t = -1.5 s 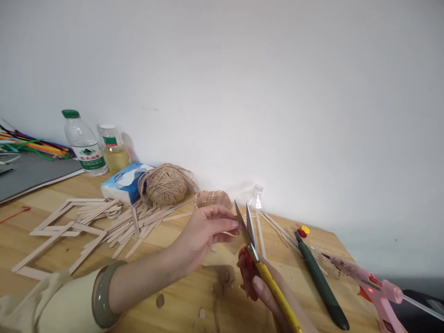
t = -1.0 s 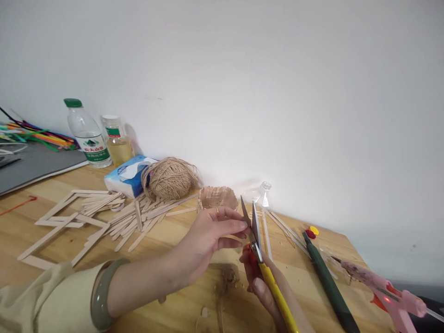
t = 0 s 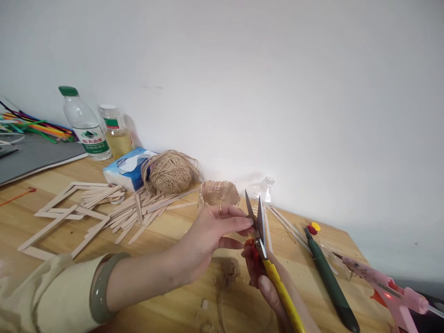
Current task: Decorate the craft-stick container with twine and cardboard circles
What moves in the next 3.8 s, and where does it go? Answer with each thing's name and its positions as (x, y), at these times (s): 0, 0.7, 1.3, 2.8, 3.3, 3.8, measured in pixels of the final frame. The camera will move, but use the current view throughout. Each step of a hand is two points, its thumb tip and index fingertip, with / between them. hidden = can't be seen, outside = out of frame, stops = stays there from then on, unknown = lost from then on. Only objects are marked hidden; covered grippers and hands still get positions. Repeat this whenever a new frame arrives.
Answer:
small cardboard circle: (253, 232) (255, 234) (253, 228) (251, 219) (252, 223) (253, 224)
right hand: (258, 275)/(241, 259) (264, 275)/(244, 265) (259, 279)/(249, 273) (268, 286)/(255, 285) (269, 288)/(251, 283) (271, 286)/(250, 282)

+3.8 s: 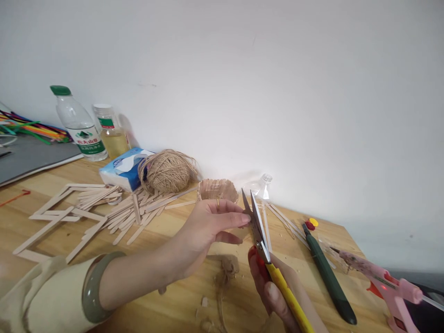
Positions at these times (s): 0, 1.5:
right hand: (269, 282)/(249, 278) (263, 290)/(256, 280)

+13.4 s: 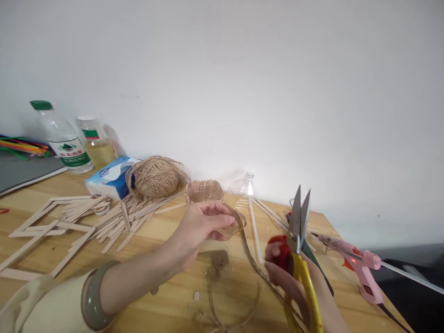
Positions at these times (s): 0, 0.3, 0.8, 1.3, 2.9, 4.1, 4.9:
red and yellow handled scissors: (296, 250) (275, 225) (262, 220) (260, 250) (259, 280) stops
craft-stick container: (204, 193) (204, 193) (204, 193) (204, 193) (212, 212) (216, 202) (216, 217)
small cardboard circle: (230, 228) (240, 231) (236, 231) hidden (219, 218) (217, 219) (215, 216)
braided twine strip: (249, 253) (249, 245) (239, 214) (236, 212) hidden hidden hidden
left hand: (238, 217)/(232, 217) (242, 230)/(238, 232) (238, 231)/(238, 231) (224, 201)/(223, 200) unknown
right hand: (263, 258)/(271, 261) (244, 231)/(249, 226) (236, 230)/(243, 225) (266, 269)/(265, 254) (221, 218)/(218, 225) (221, 221)/(220, 229) (230, 220)/(226, 221)

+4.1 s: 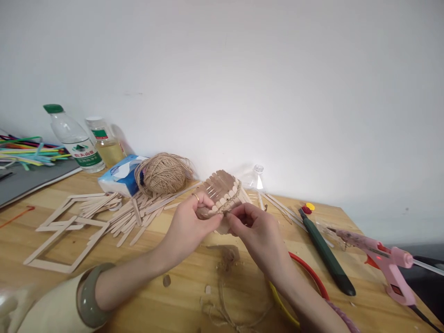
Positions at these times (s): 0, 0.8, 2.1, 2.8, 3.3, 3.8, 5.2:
craft-stick container: (224, 196) (225, 211) stops
left hand: (220, 215)/(211, 212) (218, 211)/(207, 201) (221, 214)/(209, 203) (220, 216)/(217, 202) (221, 215)/(218, 203) (216, 215)/(219, 202) (221, 219)/(213, 207)
right hand: (230, 216)/(229, 225) (240, 215)/(236, 216) (234, 226)/(228, 223) (233, 227)/(225, 221) (235, 228)/(227, 225) (234, 227)/(225, 224) (264, 228)/(256, 223)

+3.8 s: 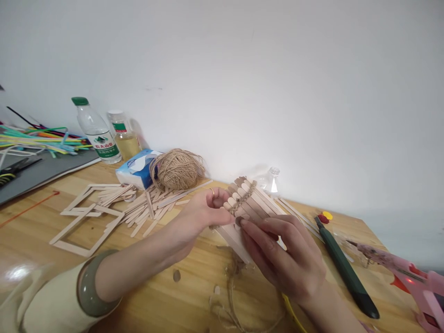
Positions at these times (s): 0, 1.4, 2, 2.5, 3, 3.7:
craft-stick container: (246, 216) (243, 217) (250, 229) (246, 226) (241, 206) (243, 209)
small cardboard circle: (239, 221) (235, 221) (245, 227) (244, 221) (266, 262) (288, 281)
left hand: (234, 218)/(236, 203) (236, 221)/(228, 208) (241, 230)/(238, 212) (235, 223)/(233, 209) (233, 227)/(244, 220) (293, 280)/(280, 275)
right hand: (251, 231)/(243, 228) (282, 235)/(274, 229) (252, 226)/(247, 222) (260, 220)/(257, 228) (277, 266)/(272, 271) (393, 320)/(377, 311)

